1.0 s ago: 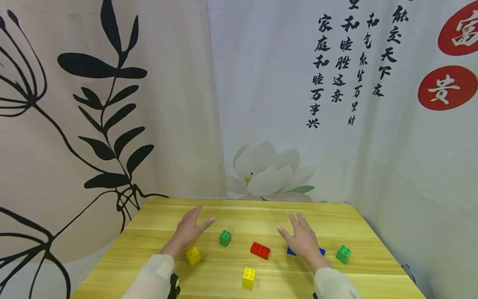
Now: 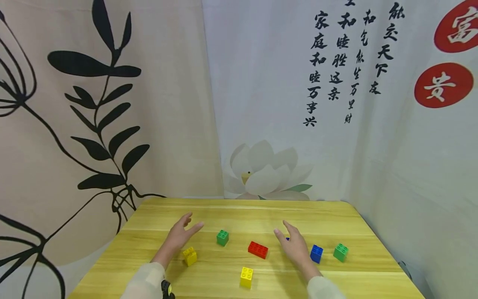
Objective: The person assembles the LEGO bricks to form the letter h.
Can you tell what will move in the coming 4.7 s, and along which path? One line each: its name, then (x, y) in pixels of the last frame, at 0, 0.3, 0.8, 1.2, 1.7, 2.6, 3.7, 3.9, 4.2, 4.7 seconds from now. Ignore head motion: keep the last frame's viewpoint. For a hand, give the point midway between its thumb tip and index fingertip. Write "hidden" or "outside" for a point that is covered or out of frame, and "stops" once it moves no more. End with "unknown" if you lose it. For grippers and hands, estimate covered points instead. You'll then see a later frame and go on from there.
left hand: (193, 218) (192, 221) (188, 229) (186, 235) (183, 244) (185, 253) (184, 256) (184, 256) (185, 256) (186, 251)
right hand: (275, 224) (273, 226) (267, 231) (259, 239) (253, 248) (244, 268) (244, 272) (245, 271) (244, 269) (243, 266)

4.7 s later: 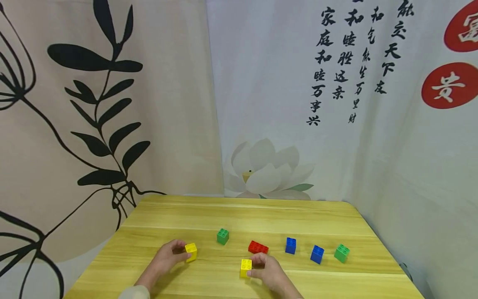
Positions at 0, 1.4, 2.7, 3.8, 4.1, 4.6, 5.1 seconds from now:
yellow square brick: (191, 252) (221, 240) (239, 248) (243, 251) stops
left hand: (186, 250) (217, 237) (235, 246) (238, 249) stops

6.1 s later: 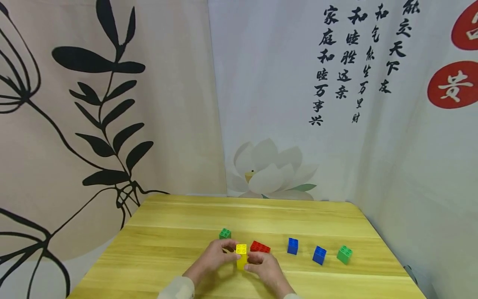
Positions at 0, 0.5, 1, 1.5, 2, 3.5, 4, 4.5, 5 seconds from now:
yellow square brick: (241, 251) (235, 249) (233, 248) (226, 248) (220, 248) stops
yellow square brick: (241, 264) (235, 262) (232, 262) (226, 261) (220, 261) stops
left hand: (237, 251) (230, 248) (228, 247) (222, 247) (214, 246) (250, 213) (269, 221) (281, 229) (285, 234)
right hand: (240, 260) (243, 259) (248, 257) (255, 256) (266, 253) (303, 235) (317, 239) (321, 246) (319, 250)

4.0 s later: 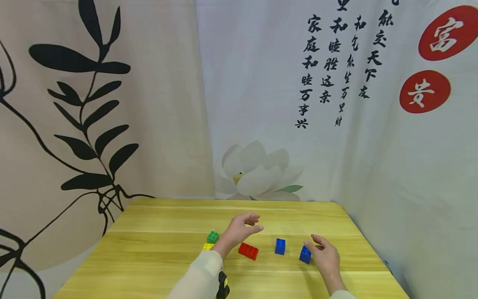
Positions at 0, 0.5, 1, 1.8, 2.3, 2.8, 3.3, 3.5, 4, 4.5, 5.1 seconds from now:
blue square brick: (280, 247) (280, 247) (280, 247) (280, 245) (280, 245) (277, 238) (271, 234) (270, 233) (267, 230) (266, 231) (263, 236)
blue square brick: (305, 255) (305, 255) (305, 255) (306, 252) (306, 252) (304, 252) (301, 253) (297, 253) (285, 256) (276, 258) (267, 261)
left hand: (257, 221) (269, 229) (273, 234) (275, 240) (276, 241) (272, 235) (267, 231) (265, 230) (262, 229) (261, 229) (258, 233)
right hand: (304, 237) (308, 244) (306, 248) (303, 249) (304, 250) (303, 250) (298, 251) (295, 252) (282, 253) (273, 255) (262, 258)

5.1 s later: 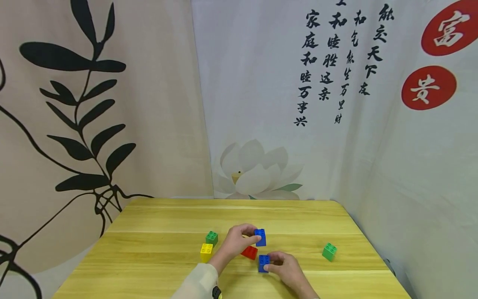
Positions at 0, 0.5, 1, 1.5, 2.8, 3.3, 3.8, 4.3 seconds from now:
blue square brick: (260, 238) (257, 244) (255, 250) (257, 253) (259, 254) (259, 254) (264, 253) (267, 252)
left hand: (256, 234) (253, 241) (250, 247) (252, 249) (255, 253) (255, 252) (261, 251) (261, 249)

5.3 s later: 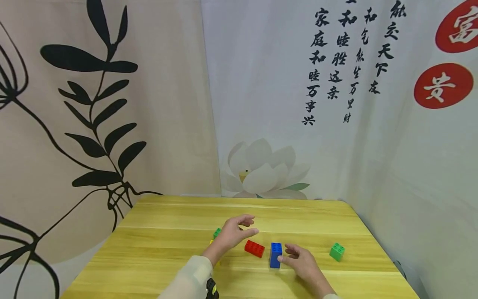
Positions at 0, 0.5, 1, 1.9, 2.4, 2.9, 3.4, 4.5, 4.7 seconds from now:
red rectangular brick: (255, 248) (255, 248) (255, 248) (255, 248) (255, 248) (247, 248) (245, 244) stops
left hand: (252, 223) (241, 216) (225, 213) (209, 217) (206, 221) (205, 226) (205, 229) (204, 232) (205, 235)
right hand: (277, 250) (277, 237) (265, 226) (240, 235) (241, 246) (239, 247) (237, 245) (241, 244) (242, 244)

